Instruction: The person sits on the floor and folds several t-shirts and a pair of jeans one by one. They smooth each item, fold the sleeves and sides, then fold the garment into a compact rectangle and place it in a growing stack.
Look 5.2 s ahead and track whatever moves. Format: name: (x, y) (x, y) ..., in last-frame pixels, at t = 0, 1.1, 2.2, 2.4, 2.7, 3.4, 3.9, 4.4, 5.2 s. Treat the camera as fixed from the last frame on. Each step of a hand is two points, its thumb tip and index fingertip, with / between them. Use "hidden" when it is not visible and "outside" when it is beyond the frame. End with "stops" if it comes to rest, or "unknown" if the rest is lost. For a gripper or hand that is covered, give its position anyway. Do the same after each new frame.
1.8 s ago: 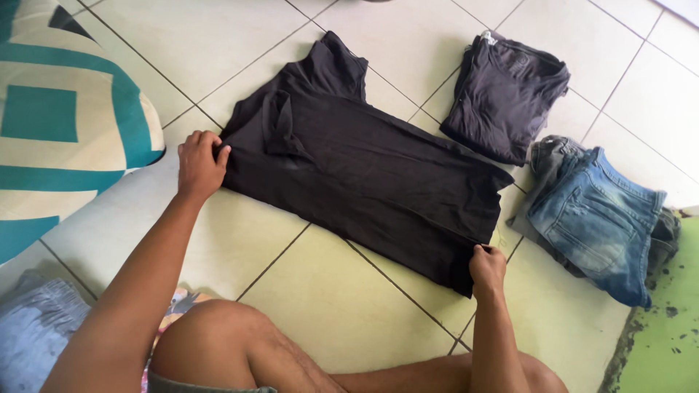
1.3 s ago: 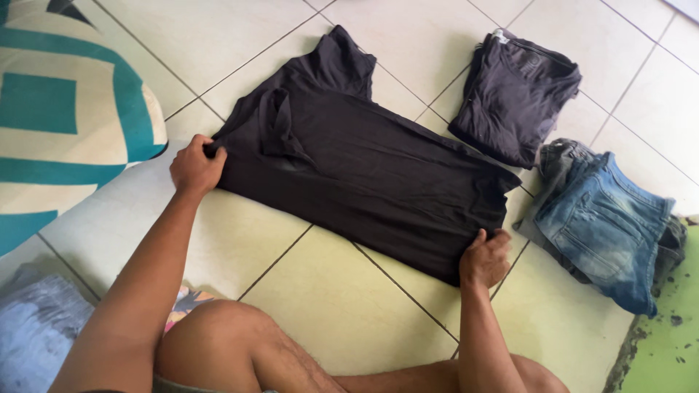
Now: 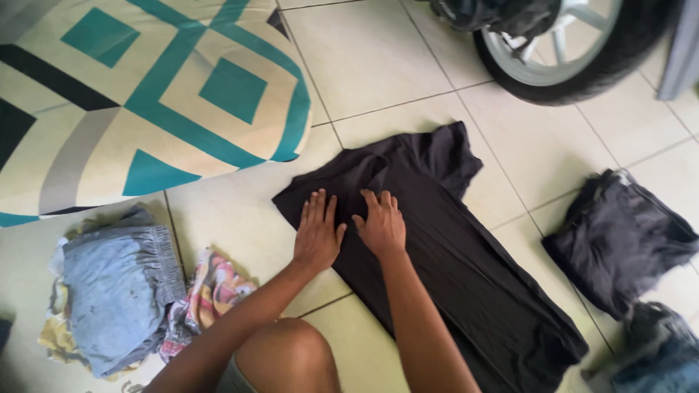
dark t-shirt with chest lettering: (437, 262) (443, 250) (428, 250) (435, 257) (435, 257) (412, 257) (415, 288) (403, 307) (409, 277)
left hand: (344, 224)/(334, 197) (384, 159)/(390, 159) (301, 226)/(303, 217) (338, 223)/(344, 194) (359, 202)/(359, 175) (456, 142)/(465, 141) (373, 168)/(399, 158) (332, 265)/(330, 241) (343, 179)/(353, 154)
right hand: (357, 220)/(367, 195) (406, 194)/(418, 197) (366, 255)/(356, 233) (342, 244)/(360, 218) (376, 253)/(398, 225) (563, 318)/(570, 298) (553, 384)/(563, 369) outside (457, 324)/(483, 314)

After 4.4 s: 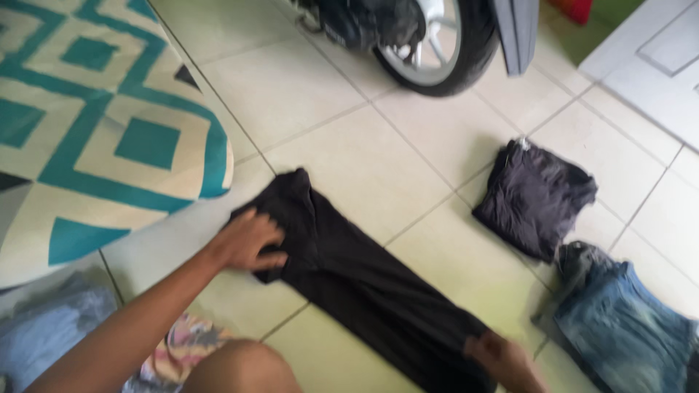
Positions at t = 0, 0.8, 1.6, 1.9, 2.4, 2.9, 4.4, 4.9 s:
dark t-shirt with chest lettering: (360, 284) (354, 253) (342, 258) (347, 255) (353, 255) (353, 255) (328, 259) (312, 230)
left hand: (280, 259)/(275, 240) (275, 182)/(278, 157) (222, 235)/(230, 226) (254, 192)/(255, 184) (287, 199)/(288, 174) (382, 260)/(384, 241) (339, 253)/(350, 233) (255, 198)/(254, 183)
right hand: (474, 345)/(480, 342) (404, 281)/(423, 266) (277, 250)/(275, 239) (307, 221)/(310, 217) (294, 217)/(313, 197) (424, 264)/(437, 256) (375, 207)/(375, 206) (287, 163)/(295, 166)

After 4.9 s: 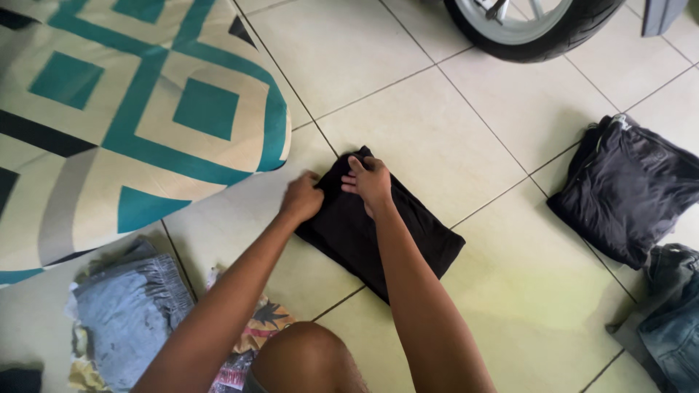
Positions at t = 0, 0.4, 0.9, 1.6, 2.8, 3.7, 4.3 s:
dark t-shirt with chest lettering: (371, 227) (370, 226) (370, 226) (446, 284) (606, 174) (579, 180) (579, 180)
left hand: (319, 192)/(317, 176) (363, 218)/(360, 181) (411, 237)/(453, 225) (514, 242)/(524, 237) (580, 199)/(581, 197) (623, 193)/(635, 179) (587, 212)/(585, 203)
right hand: (357, 158)/(362, 161) (397, 220)/(424, 206) (415, 290)/(465, 294) (565, 308)/(565, 299) (652, 257)/(652, 241) (641, 204)/(651, 186) (613, 214)/(607, 210)

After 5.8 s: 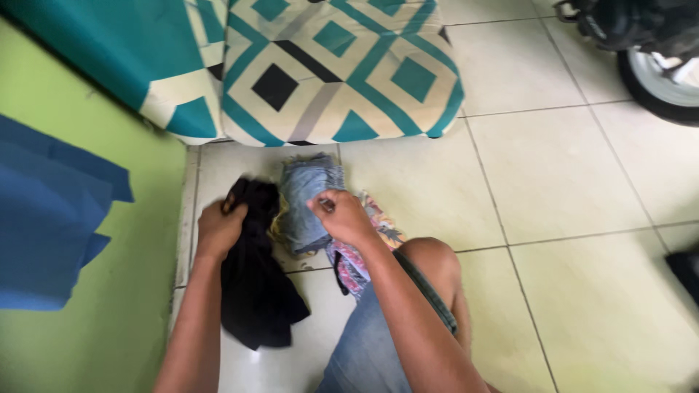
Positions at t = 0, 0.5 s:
black garment with orange print: (257, 267) (676, 147)
left hand: (245, 210)/(233, 207) outside
right hand: (310, 204)/(318, 197) (698, 155)/outside

